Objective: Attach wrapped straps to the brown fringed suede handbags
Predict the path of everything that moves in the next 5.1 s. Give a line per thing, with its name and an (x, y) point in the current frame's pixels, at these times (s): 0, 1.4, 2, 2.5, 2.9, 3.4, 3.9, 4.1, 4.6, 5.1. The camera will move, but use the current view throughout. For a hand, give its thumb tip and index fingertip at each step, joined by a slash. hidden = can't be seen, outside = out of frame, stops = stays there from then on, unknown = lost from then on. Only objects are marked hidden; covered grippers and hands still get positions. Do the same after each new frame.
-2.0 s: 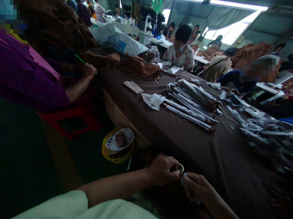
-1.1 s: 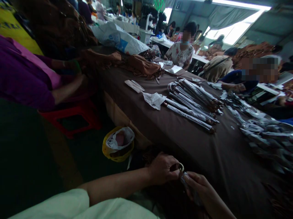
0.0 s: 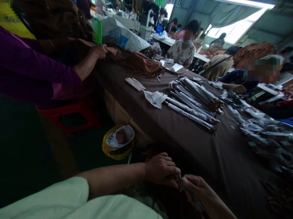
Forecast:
white-wrapped brown strap: (194, 198) (186, 183) (187, 186) (190, 199) (187, 188) (183, 181) (179, 170) (198, 169) (218, 180) (231, 181)
brown fringed suede handbag: (169, 200) (172, 199) (173, 202) (174, 204) (173, 205) (178, 206) (182, 202) (190, 205) (192, 218) (181, 208)
left hand: (179, 190)/(179, 175) (182, 173)/(176, 171) (181, 179)/(177, 172) (179, 180)/(174, 177) (180, 182)/(175, 177) (187, 196)/(182, 178) (169, 162)/(166, 160) (175, 149)/(174, 142) (213, 183)/(207, 177) (229, 189)/(213, 176)
right hand: (182, 181)/(183, 191) (180, 176)/(184, 191) (180, 180)/(187, 194) (179, 177)/(186, 192) (181, 178)/(188, 191) (181, 174)/(180, 174) (191, 195)/(189, 182) (214, 200)/(209, 191) outside outside

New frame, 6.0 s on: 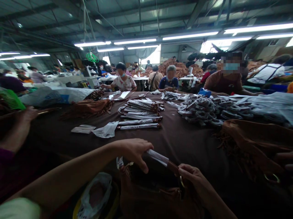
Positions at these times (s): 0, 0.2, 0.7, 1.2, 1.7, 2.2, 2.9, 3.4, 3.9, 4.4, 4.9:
white-wrapped brown strap: (151, 153) (141, 146) (133, 151) (139, 156) (138, 158) (139, 159) (141, 161) (140, 161) (138, 161) stops
brown fringed suede handbag: (153, 198) (153, 199) (153, 201) (155, 202) (154, 205) (154, 207) (154, 208) (154, 208) (159, 210) (158, 216) (158, 214)
left hand: (152, 168)/(155, 151) (173, 181)/(175, 161) (184, 172)/(176, 170) (184, 178)/(179, 179) (182, 178)/(178, 182) (182, 177)/(178, 182) (184, 178)/(179, 183) (180, 171)/(176, 179) (183, 178)/(177, 180) (178, 171)/(176, 176) (179, 172)/(175, 176)
right hand: (178, 169)/(179, 176) (178, 169)/(179, 178) (181, 184)/(178, 176) (179, 185)/(178, 175) (179, 186)/(176, 177) (181, 188)/(175, 177) (178, 187)/(177, 177) (178, 185)/(176, 177) (181, 181)/(182, 172) (179, 185)/(177, 172) (179, 181)/(176, 174)

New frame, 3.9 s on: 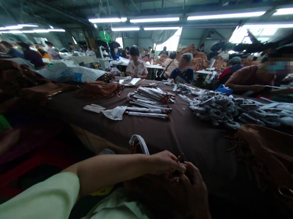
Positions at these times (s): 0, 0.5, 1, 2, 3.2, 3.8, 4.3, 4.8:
brown fringed suede handbag: (158, 192) (156, 197) (156, 195) (155, 195) (155, 197) (156, 199) (154, 196) (150, 193)
left hand: (189, 171)/(181, 171) (183, 164)/(181, 167) (183, 164)/(179, 167) (189, 163)/(183, 173) (186, 166)/(182, 175) stops
right hand: (183, 173)/(185, 164) (182, 176)/(180, 164) (182, 172)/(179, 165) (180, 174)/(180, 168) (179, 174)/(178, 170) (178, 173)/(177, 168) (177, 176)/(176, 170) (173, 175)/(175, 169)

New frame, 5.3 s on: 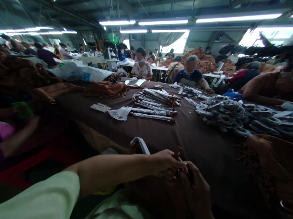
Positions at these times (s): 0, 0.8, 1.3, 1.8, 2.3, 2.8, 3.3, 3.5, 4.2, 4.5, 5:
white-wrapped brown strap: (144, 147) (145, 143) (144, 138) (161, 142) (164, 133) (154, 136) (145, 139) (145, 138) (143, 134) stops
brown fringed suede handbag: (157, 195) (155, 186) (154, 183) (154, 185) (152, 181) (154, 184) stops
left hand: (188, 165)/(186, 171) (186, 148)/(181, 163) (183, 158)/(175, 159) (184, 151)/(181, 153) (199, 142)/(194, 141) (186, 159)/(176, 153) (184, 170)/(179, 166) (183, 170)/(179, 166) (190, 161)/(176, 157) (188, 164)/(175, 158) (183, 164)/(175, 159)
right hand: (182, 172)/(184, 163) (181, 168)/(180, 162) (180, 171)/(179, 163) (181, 171)/(180, 164) (178, 175)/(178, 167) (180, 174)/(179, 165) (179, 172)/(179, 162) (179, 172)/(179, 163) (180, 170)/(180, 164) stops

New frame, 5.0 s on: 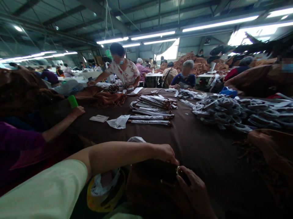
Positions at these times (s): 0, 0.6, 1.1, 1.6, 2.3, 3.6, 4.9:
white-wrapped brown strap: (139, 139) (139, 139) (139, 140) (140, 139) (139, 140) (138, 160) (139, 138)
brown fringed suede handbag: (153, 190) (154, 191) (154, 191) (153, 191) (151, 192) (156, 209) (152, 194)
left hand: (182, 167)/(173, 163) (183, 168)/(175, 164) (180, 167)/(174, 165) (174, 174)/(169, 172) (177, 184)/(167, 180) (174, 188)/(171, 189) (175, 189)/(169, 181)
right hand: (180, 175)/(179, 169) (180, 175)/(178, 169) (179, 176)/(178, 168) (177, 180)/(175, 172) (171, 184)/(173, 187) (173, 188)/(175, 186) (173, 186)/(174, 189)

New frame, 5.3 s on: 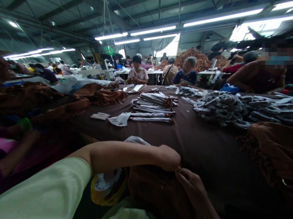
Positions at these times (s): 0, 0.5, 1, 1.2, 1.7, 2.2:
white-wrapped brown strap: (141, 141) (141, 139) (141, 141) (141, 142) (143, 151) (141, 146)
brown fringed suede handbag: (156, 190) (154, 190) (161, 206) (154, 194) (160, 204) (156, 196)
left hand: (178, 172)/(173, 171) (177, 179)/(172, 180) unknown
right hand: (176, 172)/(178, 180) (179, 186)/(177, 184) (175, 178)/(177, 185) (183, 188)/(183, 187) (175, 175)/(176, 183) (180, 177)/(177, 180)

